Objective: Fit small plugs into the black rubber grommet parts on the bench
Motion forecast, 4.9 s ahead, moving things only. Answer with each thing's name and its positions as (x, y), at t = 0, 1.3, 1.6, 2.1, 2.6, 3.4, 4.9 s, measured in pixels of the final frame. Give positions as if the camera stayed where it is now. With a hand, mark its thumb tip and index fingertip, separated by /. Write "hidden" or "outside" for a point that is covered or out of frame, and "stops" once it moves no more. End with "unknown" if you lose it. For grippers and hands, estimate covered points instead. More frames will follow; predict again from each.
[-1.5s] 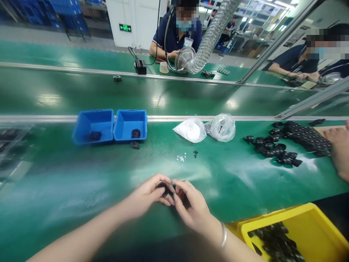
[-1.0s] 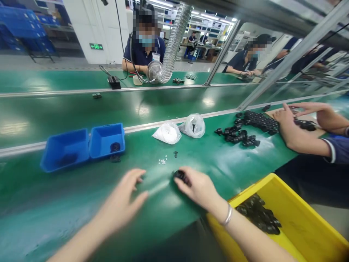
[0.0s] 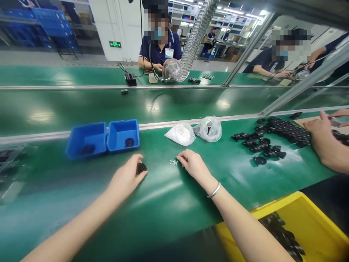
black rubber grommet: (141, 168) (156, 185) (156, 186) (158, 187) (158, 187) (157, 187) (159, 191)
left hand: (145, 172)/(143, 160) (157, 193)/(160, 180) (155, 195)/(161, 182) (159, 193)/(162, 183) (161, 193)/(162, 184) (160, 193)/(161, 183) (158, 188)/(163, 186)
right hand: (179, 157)/(179, 160) (161, 191)/(155, 189) (162, 192)/(154, 188) (175, 176)/(172, 177) (186, 161)/(187, 162) (173, 175)/(173, 178) (171, 193)/(162, 183)

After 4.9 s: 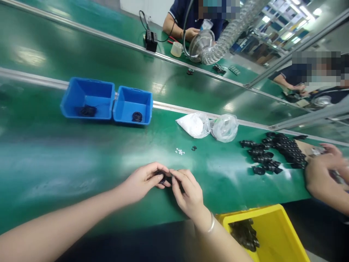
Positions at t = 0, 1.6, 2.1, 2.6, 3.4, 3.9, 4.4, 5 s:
bunch of black rubber grommets: hidden hidden hidden (201, 245) (201, 245) (201, 233) (201, 229) (197, 227)
right hand: (176, 182)/(171, 171) (268, 162)/(300, 163) (271, 154)/(296, 158) (271, 228)/(270, 220) outside outside/(242, 261) (252, 260)/(233, 254) (245, 252)/(230, 246)

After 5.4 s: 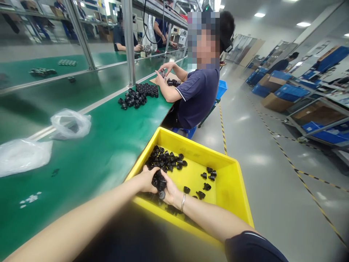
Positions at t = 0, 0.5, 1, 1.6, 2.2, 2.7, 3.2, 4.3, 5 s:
bunch of black rubber grommets: (159, 183) (159, 187) (169, 178) (110, 173) outside outside outside outside outside
left hand: (157, 194)/(159, 168) (155, 207)/(157, 171) (163, 193)/(167, 164) (82, 231)/(58, 185) outside outside outside unknown
right hand: (162, 170)/(152, 177) (160, 173)/(153, 180) (168, 165)/(162, 168) (82, 173)/(82, 161) unknown

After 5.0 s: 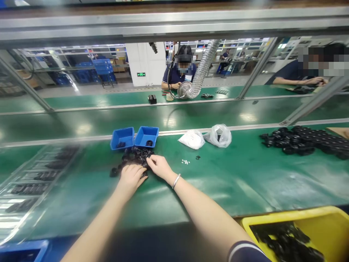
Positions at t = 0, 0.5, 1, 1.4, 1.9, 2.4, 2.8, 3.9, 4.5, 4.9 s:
black rubber grommet: hidden (153, 184) (173, 181) (169, 176) (168, 177) (175, 174) stops
left hand: (146, 175)/(148, 170) (157, 186)/(159, 178) (182, 186)/(183, 182) (176, 181)/(180, 177) (174, 180)/(179, 176) (182, 180)/(182, 170) (179, 183)/(183, 171) (180, 175)/(182, 173) (178, 177)/(181, 171) (178, 180)/(181, 172)
right hand: (148, 159)/(154, 167) (180, 160)/(178, 160) (183, 164)/(182, 165) (184, 165)/(184, 166) (185, 165)/(184, 167) (181, 176)/(178, 177) (181, 181)/(176, 179) (198, 160)/(197, 162) (198, 162)/(200, 166) (178, 174)/(177, 175)

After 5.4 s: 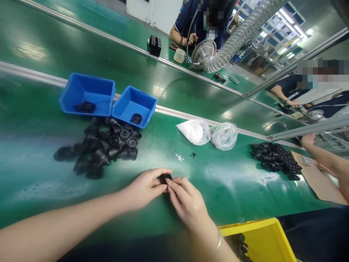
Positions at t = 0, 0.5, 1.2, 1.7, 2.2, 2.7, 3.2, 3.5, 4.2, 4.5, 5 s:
black rubber grommet: (165, 179) (165, 178) (166, 183) (189, 167) (244, 159) stops
black rubber grommet: hidden hidden hidden hidden hidden (183, 197) (182, 190) (179, 188) (167, 181) (166, 183) (170, 185)
left hand: (170, 187)/(173, 174) (169, 186)/(173, 172) (169, 181)/(175, 176) (163, 179)/(167, 165) (141, 163)/(138, 166) (170, 179)/(169, 185) (173, 180)/(173, 175) (175, 187)/(175, 174) (162, 186)/(172, 174) (161, 188)/(174, 174) (169, 189)/(172, 175)
right hand: (173, 191)/(165, 180) (173, 192)/(167, 176) (168, 193)/(167, 175) (191, 174)/(196, 166) (192, 163)/(188, 160) (190, 162)/(188, 164) (189, 162)/(187, 164) (188, 161)/(186, 164) (168, 186)/(162, 181) (167, 188)/(159, 182) (196, 159)/(193, 159)

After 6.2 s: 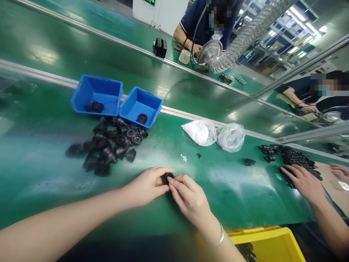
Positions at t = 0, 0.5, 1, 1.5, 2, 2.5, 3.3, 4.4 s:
black rubber grommet: (167, 178) (166, 177) (175, 188) (262, 166) (270, 166) stops
black rubber grommet: hidden hidden hidden hidden (161, 184) (168, 182) (164, 174) (164, 174)
left hand: (170, 188)/(176, 175) (172, 180)/(177, 173) (171, 184)/(177, 173) (145, 163)/(137, 161) (168, 190)/(166, 185) (182, 189)/(179, 180) (170, 184)/(174, 170) (170, 182)/(172, 168)
right hand: (174, 188)/(166, 180) (184, 183)/(182, 170) (172, 190)/(173, 175) (249, 165)/(263, 163) (188, 159)/(186, 158) (186, 156)/(185, 160) (175, 177)/(171, 179) (201, 164)/(198, 166)

